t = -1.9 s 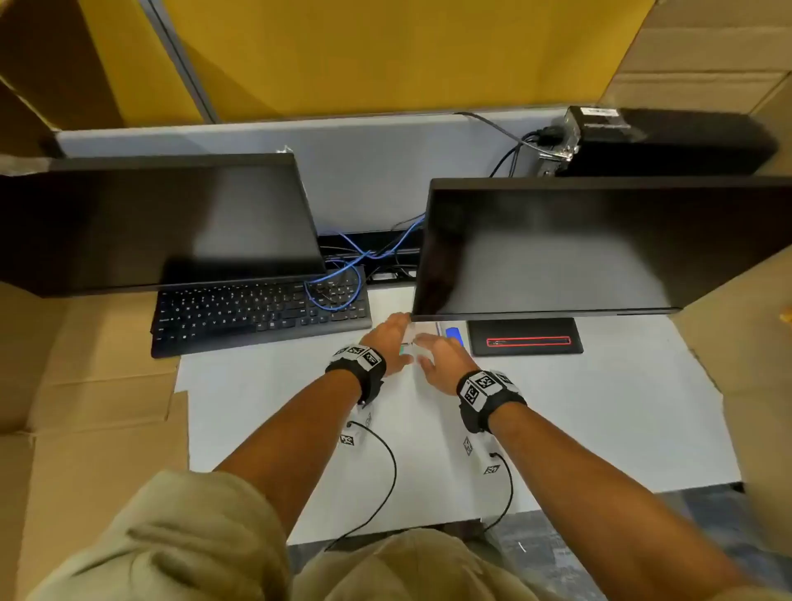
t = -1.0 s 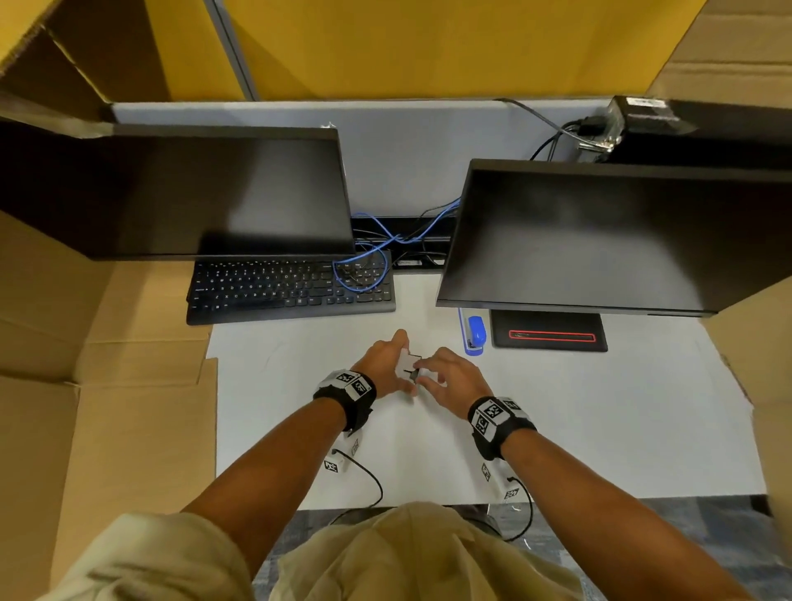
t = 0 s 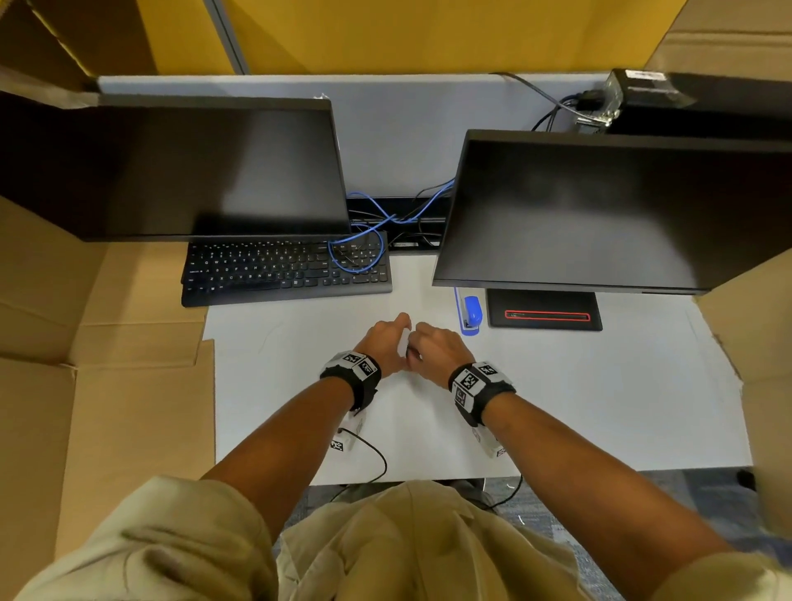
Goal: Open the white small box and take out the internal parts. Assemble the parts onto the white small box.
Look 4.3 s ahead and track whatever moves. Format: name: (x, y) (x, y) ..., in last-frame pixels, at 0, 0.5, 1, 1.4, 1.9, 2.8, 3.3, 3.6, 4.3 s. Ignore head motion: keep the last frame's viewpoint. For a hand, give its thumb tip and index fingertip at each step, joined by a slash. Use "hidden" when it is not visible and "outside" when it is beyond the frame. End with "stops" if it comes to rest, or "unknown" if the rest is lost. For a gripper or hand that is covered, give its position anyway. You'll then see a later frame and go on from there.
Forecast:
strip of staples: hidden hidden hidden hidden hidden hidden (421, 351) (448, 348) (445, 352)
left hand: (415, 364)/(409, 331) (421, 369)/(408, 332) (421, 367)/(407, 330) (415, 370)/(404, 323) (420, 368)/(407, 324) (406, 356)/(404, 327) (420, 360)/(420, 319) (428, 363)/(421, 327) (429, 365)/(420, 332)
right hand: (406, 346)/(410, 340) (416, 344)/(408, 346) (421, 336)/(421, 329) (406, 348)/(405, 349) (418, 334)/(416, 328) (433, 348)/(409, 341) (435, 346)/(421, 338) (440, 346)/(430, 332) (437, 348)/(424, 339)

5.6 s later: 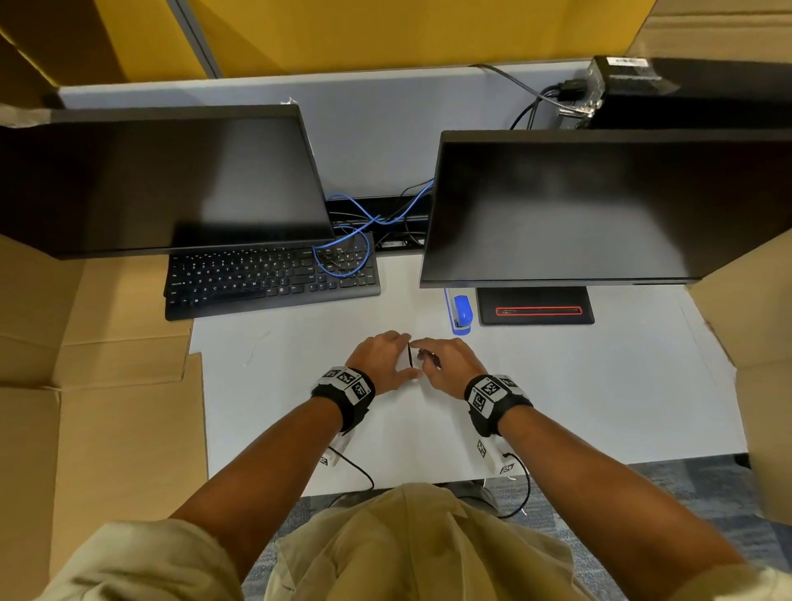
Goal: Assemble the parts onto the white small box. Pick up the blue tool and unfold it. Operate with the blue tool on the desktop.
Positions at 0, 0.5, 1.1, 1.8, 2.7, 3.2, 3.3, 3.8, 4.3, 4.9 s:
small white staple box: (410, 357) hidden hidden (338, 350) stops
blue stapler: (460, 310) (461, 308) (431, 349) (441, 367) (415, 374) (415, 373) (416, 373) (410, 373) stops
left hand: (422, 370)/(408, 340) (374, 359)/(391, 321) (362, 358)/(361, 321) (416, 377)/(432, 360) (367, 384)/(372, 376) (396, 397)/(405, 374) (407, 400)/(416, 370) (408, 409)/(422, 365) stops
right hand: (425, 354)/(412, 342) (462, 308)/(481, 310) (440, 368)/(449, 353) (433, 379)/(444, 365) (464, 364)/(461, 361) (461, 366)/(462, 364) (459, 370)/(464, 367) (453, 369)/(439, 349) (448, 366)/(439, 365) (443, 372)/(440, 364)

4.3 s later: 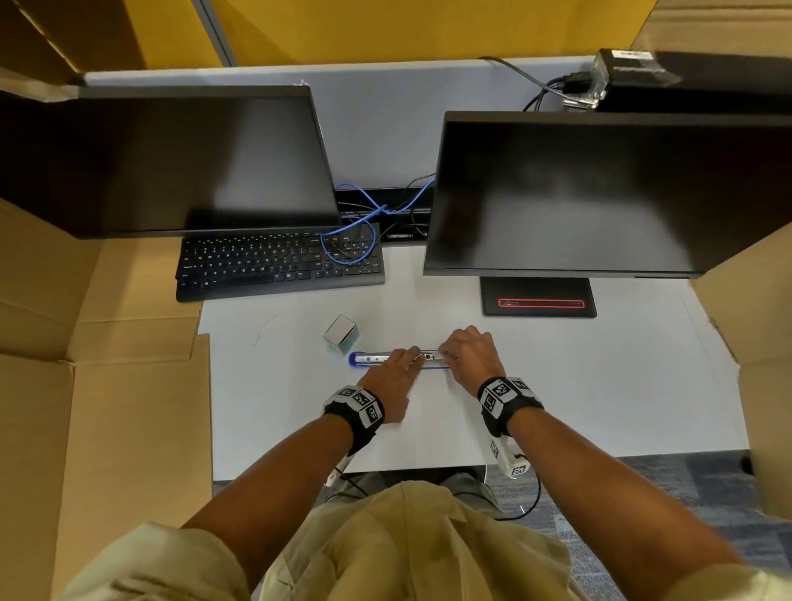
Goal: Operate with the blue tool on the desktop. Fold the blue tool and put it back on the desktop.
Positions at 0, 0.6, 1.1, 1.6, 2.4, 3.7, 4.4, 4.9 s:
small white staple box: (342, 333) (342, 333) (342, 333) (342, 333) (342, 333) (342, 333) (373, 330) (394, 328)
blue stapler: (411, 358) (410, 358) (411, 358) (415, 357) (418, 361) (449, 358) (444, 345) (442, 336)
left hand: (408, 399)/(421, 353) (406, 396)/(421, 352) (406, 395)/(421, 351) (387, 385)/(399, 347) (357, 392)/(369, 369) (422, 362)/(431, 347) (373, 346)/(367, 306) (379, 347)/(385, 322)
right hand: (448, 353)/(441, 352) (444, 358)/(441, 351) (454, 378)/(441, 364) (458, 371)/(449, 360) (465, 356)/(463, 358) (452, 367)/(454, 343) (433, 369)/(443, 337) (435, 359)/(442, 328)

